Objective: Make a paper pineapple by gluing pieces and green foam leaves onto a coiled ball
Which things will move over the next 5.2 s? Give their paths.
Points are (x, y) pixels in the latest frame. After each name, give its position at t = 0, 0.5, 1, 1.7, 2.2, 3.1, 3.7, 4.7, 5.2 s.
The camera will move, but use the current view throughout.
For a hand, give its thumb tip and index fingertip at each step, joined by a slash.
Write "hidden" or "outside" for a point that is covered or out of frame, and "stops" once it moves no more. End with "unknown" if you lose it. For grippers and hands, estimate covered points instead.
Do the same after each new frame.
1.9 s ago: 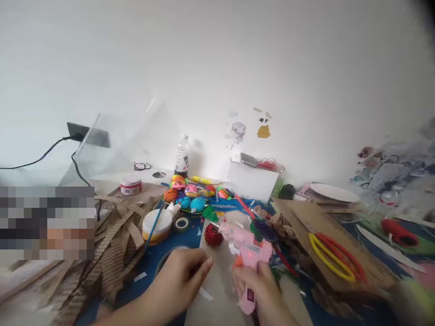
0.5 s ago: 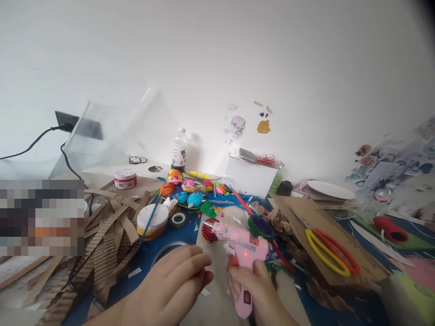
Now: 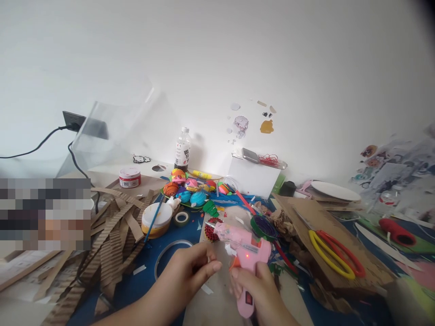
pink hot glue gun: (247, 254) (237, 258) (238, 257) (246, 252) (245, 253) (240, 255) (237, 256) (240, 253) hidden
left hand: (218, 262)/(213, 269) (225, 251)/(216, 266) (224, 253)/(218, 262) (213, 267)/(200, 285) (213, 244)/(197, 265) (220, 253)/(208, 276) (221, 248)/(208, 273) unknown
right hand: (231, 267)/(241, 274) (222, 272)/(228, 263) (223, 270)/(228, 264) (228, 258)/(234, 261) (228, 264)/(233, 259) (225, 263)/(230, 258) (222, 268)/(226, 265) (229, 262)/(233, 253) unknown

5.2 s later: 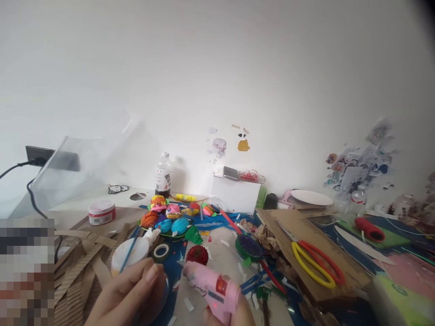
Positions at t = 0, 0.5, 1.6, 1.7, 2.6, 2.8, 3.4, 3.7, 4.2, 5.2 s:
pink hot glue gun: hidden hidden (193, 309) (173, 316) (172, 319) (172, 320) (173, 324) outside outside outside

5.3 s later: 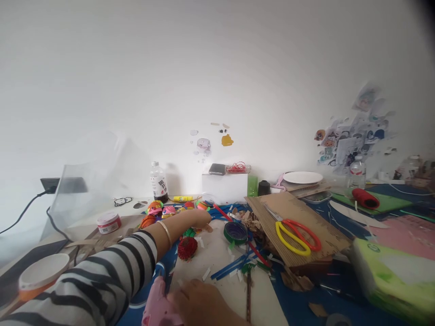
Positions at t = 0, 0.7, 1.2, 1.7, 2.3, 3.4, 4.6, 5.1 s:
pink hot glue gun: (158, 306) (158, 303) (157, 309) (157, 317) stops
thin translucent tape strip: hidden hidden hidden (209, 213) (202, 257) (194, 269) (181, 247) (181, 248)
left hand: (213, 226)/(213, 222) (214, 233)/(213, 230) (214, 218)/(213, 215) (213, 213)/(210, 220) (205, 263)/(203, 279) (194, 262)/(197, 282) (177, 249)/(180, 270) (177, 251)/(184, 257)
right hand: outside/(172, 305) outside/(172, 306) outside/(170, 304) (177, 298)/(180, 286) (209, 249)/(202, 255) (199, 264)/(196, 246) (233, 231)/(228, 231) (191, 277)/(184, 264)

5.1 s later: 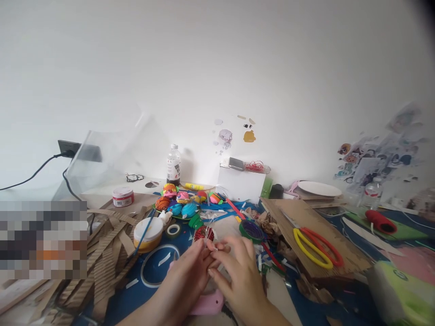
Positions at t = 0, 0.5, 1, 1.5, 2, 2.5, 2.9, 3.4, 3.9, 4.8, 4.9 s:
thin translucent tape strip: (208, 235) (213, 240) (222, 254) (225, 269) hidden hidden hidden hidden hidden (228, 294) (227, 289)
left hand: (207, 238)/(213, 246) (215, 250)/(219, 257) (219, 253)/(217, 275) (222, 263)/(218, 289) (228, 274)/(214, 299) (226, 270)/(213, 305) (220, 264)/(207, 305) (214, 258)/(200, 296) (227, 270)/(218, 301) (228, 293)/(220, 318) (222, 285)/(211, 312)
right hand: (215, 266)/(209, 252) (221, 256)/(215, 252) (232, 250)/(225, 253) (233, 260)/(222, 242) (220, 298)/(212, 259) (224, 291)/(221, 301) (221, 278)/(220, 307) (238, 271)/(242, 293) (212, 298)/(226, 305) (234, 282)/(240, 299) (234, 275)/(239, 292)

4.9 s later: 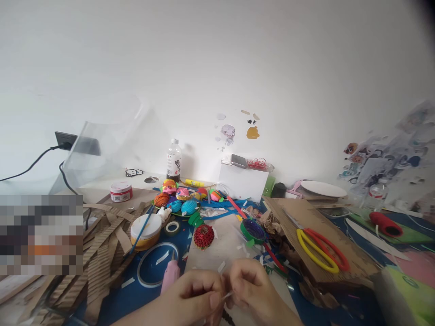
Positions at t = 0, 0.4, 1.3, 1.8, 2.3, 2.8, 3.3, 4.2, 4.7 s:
pink hot glue gun: (171, 277) (171, 277) (171, 277) (171, 277) (171, 277) (171, 277) (162, 293) (159, 291) (149, 294)
brown pencil with white eraser: hidden hidden hidden (254, 276) (278, 305) outside (302, 324) (287, 291) (273, 262)
thin translucent tape strip: (228, 295) (230, 292) (226, 276) hidden hidden hidden hidden hidden hidden
left hand: (223, 293)/(210, 320) (229, 302)/(212, 321) (237, 289)/(222, 306) (207, 265)/(199, 282) (153, 251)/(169, 249) (155, 247)/(174, 241) (220, 321)/(220, 306) (201, 297)/(211, 302) (199, 295)/(208, 295)
right hand: (236, 280)/(240, 297) (233, 266)/(239, 285) (229, 251)/(236, 268) (252, 281)/(246, 279) (250, 308)/(264, 316) (299, 309)/(296, 313) (295, 284)/(287, 273) (273, 296)/(273, 304) (275, 273)/(272, 279)

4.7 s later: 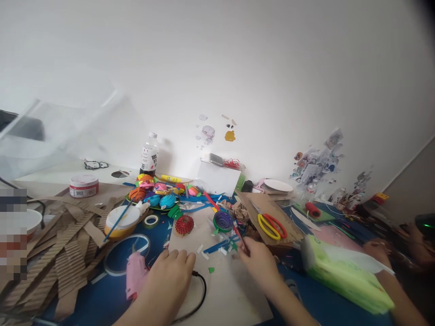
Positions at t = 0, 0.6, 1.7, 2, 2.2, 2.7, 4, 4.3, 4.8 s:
pink hot glue gun: (137, 275) (139, 278) (148, 267) stops
brown pencil with white eraser: (241, 240) hidden (255, 226) (261, 226) (260, 223) (262, 223) (256, 220) (264, 213) (270, 222)
long red paper strip: (212, 203) (212, 203) (212, 203) (212, 203) (212, 203) (212, 203) (238, 172) (245, 212) (244, 236)
right hand: (242, 248)/(239, 252) (244, 243)/(239, 242) (252, 208)/(249, 208) (258, 208)/(254, 207) (257, 208)/(255, 207) (258, 206)/(254, 205) (253, 204)/(250, 202) (260, 202)/(252, 197) (257, 207)/(256, 205)

